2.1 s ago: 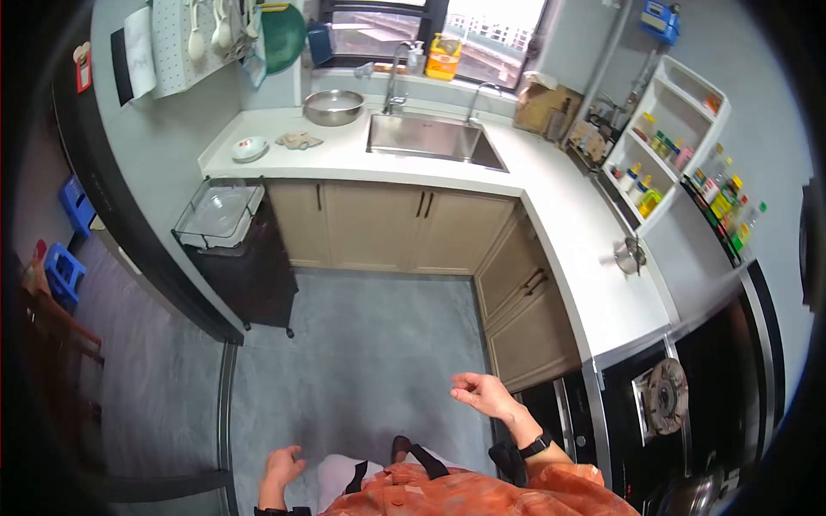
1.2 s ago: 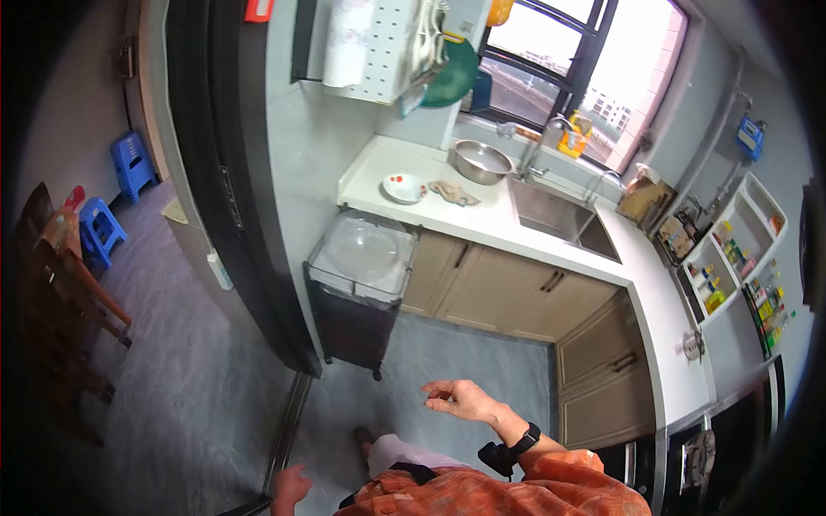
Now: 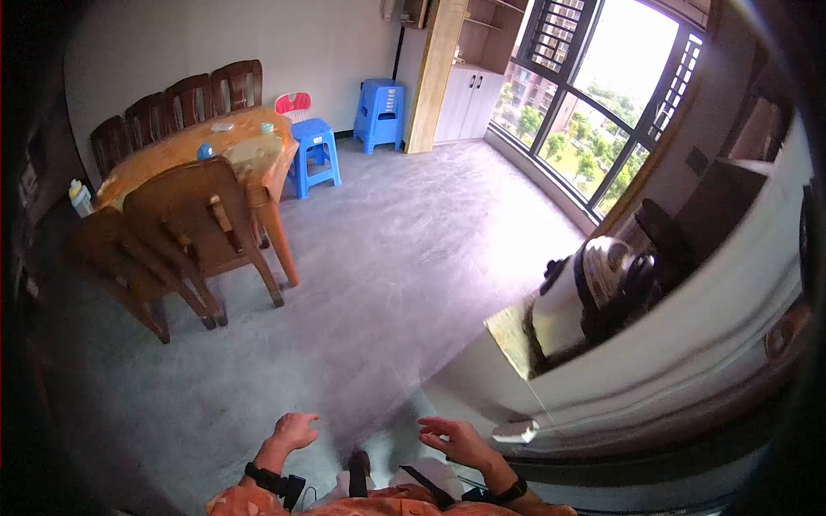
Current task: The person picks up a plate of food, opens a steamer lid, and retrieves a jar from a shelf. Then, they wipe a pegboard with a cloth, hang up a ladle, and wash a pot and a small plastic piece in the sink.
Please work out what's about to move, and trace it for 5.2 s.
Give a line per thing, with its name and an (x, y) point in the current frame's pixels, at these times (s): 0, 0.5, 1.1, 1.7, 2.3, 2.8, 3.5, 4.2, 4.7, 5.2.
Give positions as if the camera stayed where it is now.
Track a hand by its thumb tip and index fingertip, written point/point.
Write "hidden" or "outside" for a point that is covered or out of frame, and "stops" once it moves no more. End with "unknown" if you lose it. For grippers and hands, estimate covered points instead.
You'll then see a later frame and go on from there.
glass jar with pale green sleeve: hidden hidden (403, 15) (403, 15) (403, 15) (403, 14) (403, 15) (383, 16) (357, 29) (313, 55)
left hand: (316, 433)/(318, 419) (328, 272)/(331, 266) (321, 163)/(321, 163) (383, 81)/(383, 78) (396, 33)/(388, 30) (405, 16)/(401, 14) (406, 16)/(403, 16) (383, 18)/(377, 17) (349, 42)/(338, 40) (306, 79)/(292, 79)
right hand: (422, 438)/(421, 422) (372, 237)/(371, 233) (387, 131)/(386, 131) (431, 100)/(433, 102) (430, 81)/(432, 83) (425, 77)/(427, 79) (422, 75)/(424, 77) (418, 76)/(417, 77) (400, 79)/(397, 80) (344, 86)/(340, 89)

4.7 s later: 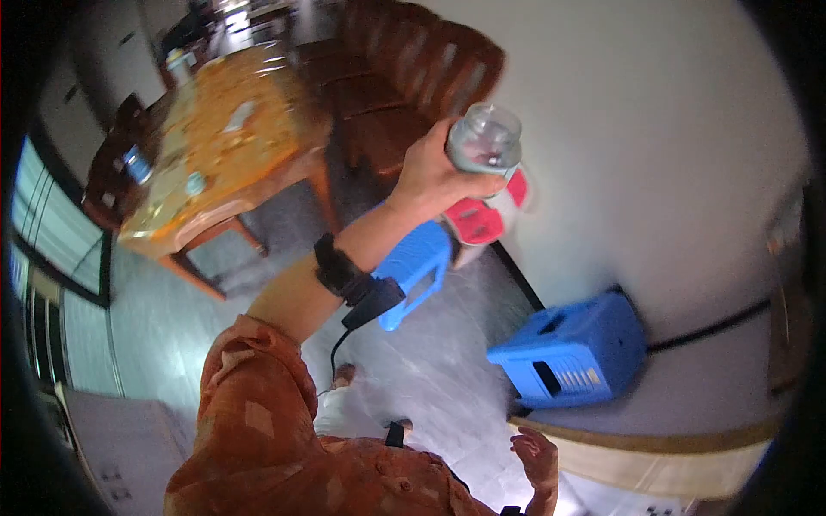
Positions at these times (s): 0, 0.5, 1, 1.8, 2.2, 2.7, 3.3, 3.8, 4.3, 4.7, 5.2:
glass jar with pale green sleeve: (485, 144) (145, 160) (141, 167) (150, 157) (148, 161) (143, 160) (110, 201) hidden hidden hidden hidden
mint green jar lid: (195, 184) (195, 184) (195, 184) (155, 149) (148, 157) (150, 156) (109, 189) hidden hidden hidden hidden
left hand: (498, 181)/(472, 130) (199, 185)/(181, 163) (176, 190)/(160, 183) (187, 175)/(169, 173) (188, 178)/(170, 173) (185, 176)/(167, 171) (105, 279)/(97, 272) (83, 318)/(83, 318) (59, 325)/(60, 330) (50, 336)/(51, 341) (40, 340)/(41, 345)
right hand: (516, 444)/(521, 431) (305, 288)/(311, 278) (203, 188)/(206, 173) (169, 158)/(164, 147) (165, 172)/(164, 164) (165, 172)/(179, 164) (109, 264)/(114, 267) (74, 289)/(77, 290) (48, 295)/(51, 297) (37, 305)/(39, 307) unknown

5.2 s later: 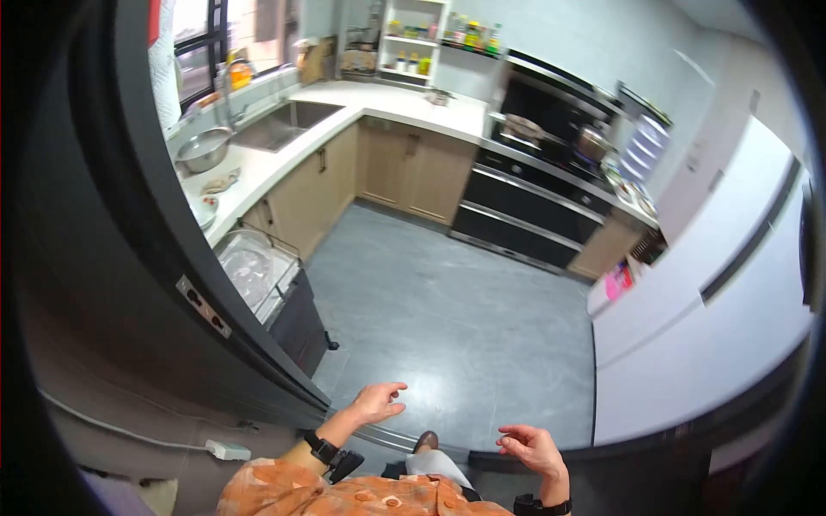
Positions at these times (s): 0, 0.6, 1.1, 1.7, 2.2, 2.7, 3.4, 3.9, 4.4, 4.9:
beige cloth with blue trim: (221, 182) (221, 182) (221, 182) (219, 178) (235, 174) (206, 154) (147, 118) hidden (132, 39) (161, 143)
left hand: (404, 408)/(404, 387) (358, 262)/(349, 251) (317, 197)/(306, 193) (237, 177)/(226, 172) (235, 171)/(234, 177) (218, 125)/(209, 130) (175, 65)/(153, 70) unknown
right hand: (502, 440)/(500, 432) (448, 251)/(445, 251) (397, 177)/(395, 181) (330, 150)/(325, 154) (290, 147)/(286, 154) (262, 167)/(261, 172) (258, 175)/(256, 180) stops

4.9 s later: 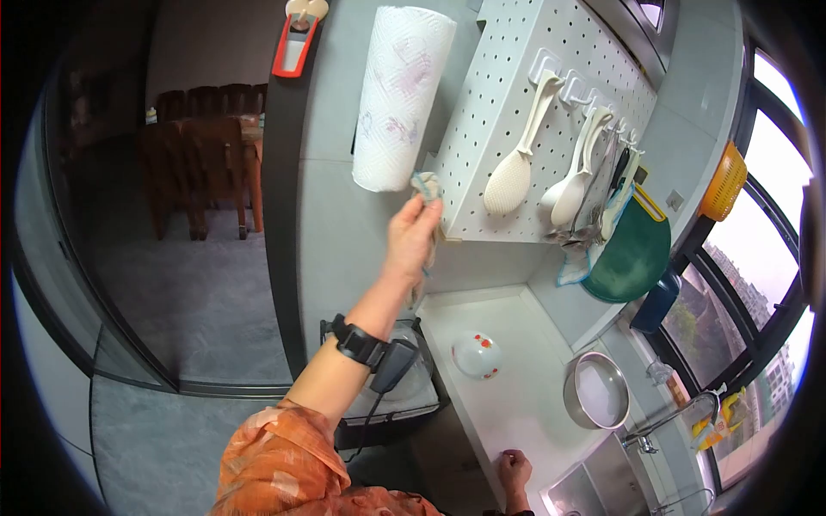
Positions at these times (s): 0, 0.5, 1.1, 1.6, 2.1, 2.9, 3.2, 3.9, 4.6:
beige cloth with blue trim: (427, 213) (453, 317) (526, 432) (608, 486) (683, 472) (730, 420) (731, 413) (731, 421) (653, 462)
left hand: (439, 206)/(442, 199) (449, 300)/(462, 284) (514, 427)/(526, 428) (577, 479)/(582, 488) (666, 469)/(668, 474) (733, 399)/(737, 398) (738, 389)/(740, 388) (730, 406)/(736, 404) (624, 461)/(630, 451)
right hand: (506, 455)/(506, 455) (509, 433)/(503, 431) (530, 464)/(519, 468) (576, 510)/(587, 489) (688, 515)/(691, 508) (745, 410)/(751, 392) (740, 405)/(744, 386) (740, 403)/(747, 387) (679, 487)/(678, 468)

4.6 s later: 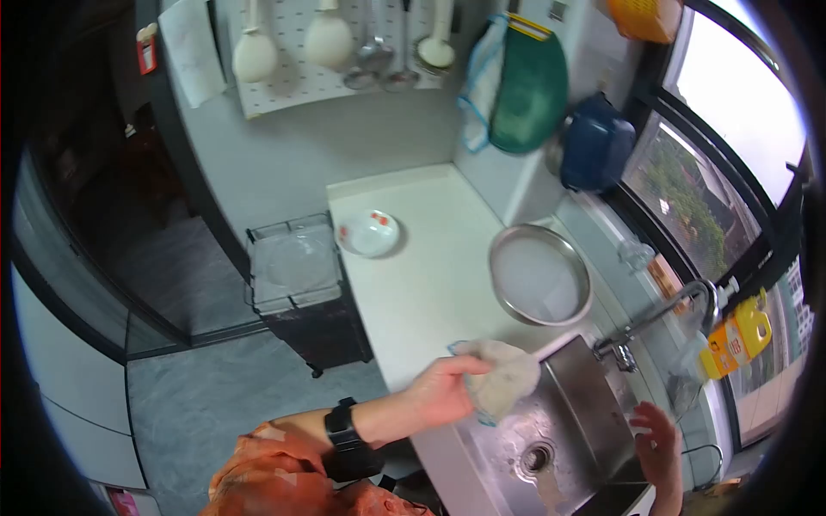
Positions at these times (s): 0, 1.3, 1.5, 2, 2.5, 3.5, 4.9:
beige cloth with blue trim: (501, 375) outside outside outside outside outside (236, 118)
left hand: (485, 364)/(510, 351) outside outside outside outside outside (244, 121)/(242, 101)
right hand: (644, 443)/(642, 408) (348, 363)/(365, 340) (340, 358)/(358, 339) (333, 348)/(354, 334) (330, 360)/(345, 346) (326, 360)/(341, 345) (328, 325)/(336, 321)

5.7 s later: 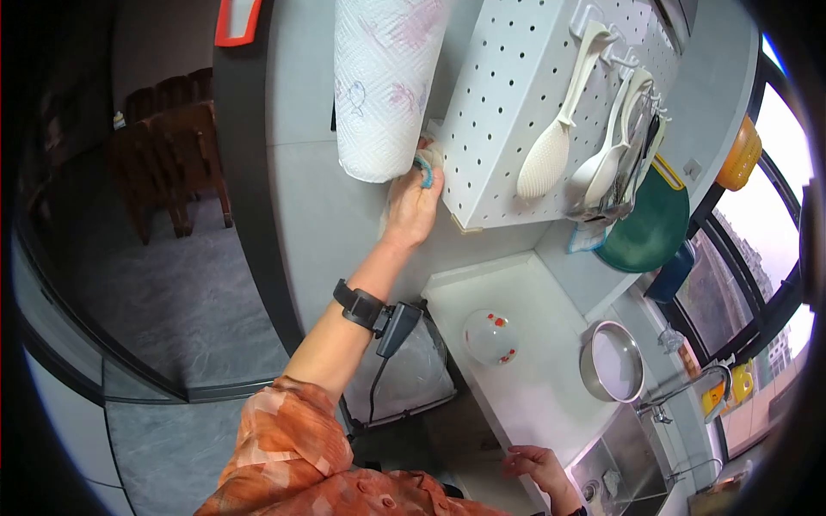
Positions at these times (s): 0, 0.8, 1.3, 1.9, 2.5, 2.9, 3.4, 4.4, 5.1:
beige cloth with blue trim: (423, 168) (442, 326) (493, 239) (486, 249) (517, 250) (515, 245) (518, 247) (505, 201) (513, 159)
white textured rice paddle: (555, 137) (555, 137) (555, 137) (555, 137) (555, 137) (556, 134) (526, 149) (431, 235) (431, 233)
left hand: (438, 172)/(429, 152) (433, 287)/(453, 289) (471, 191)/(457, 153) (486, 199)/(464, 156) (484, 192)/(469, 147) (584, 133)/(551, 120) (529, 197)/(521, 188) (468, 217)/(456, 219) (464, 220)/(457, 218)
right hand: (517, 461)/(510, 452) (465, 345)/(453, 326) (502, 224)/(510, 214) (521, 218)/(529, 209) (541, 211)/(549, 206) (538, 212)/(546, 207) (538, 213)/(545, 208) (495, 199)/(492, 173) (524, 134)/(531, 107)

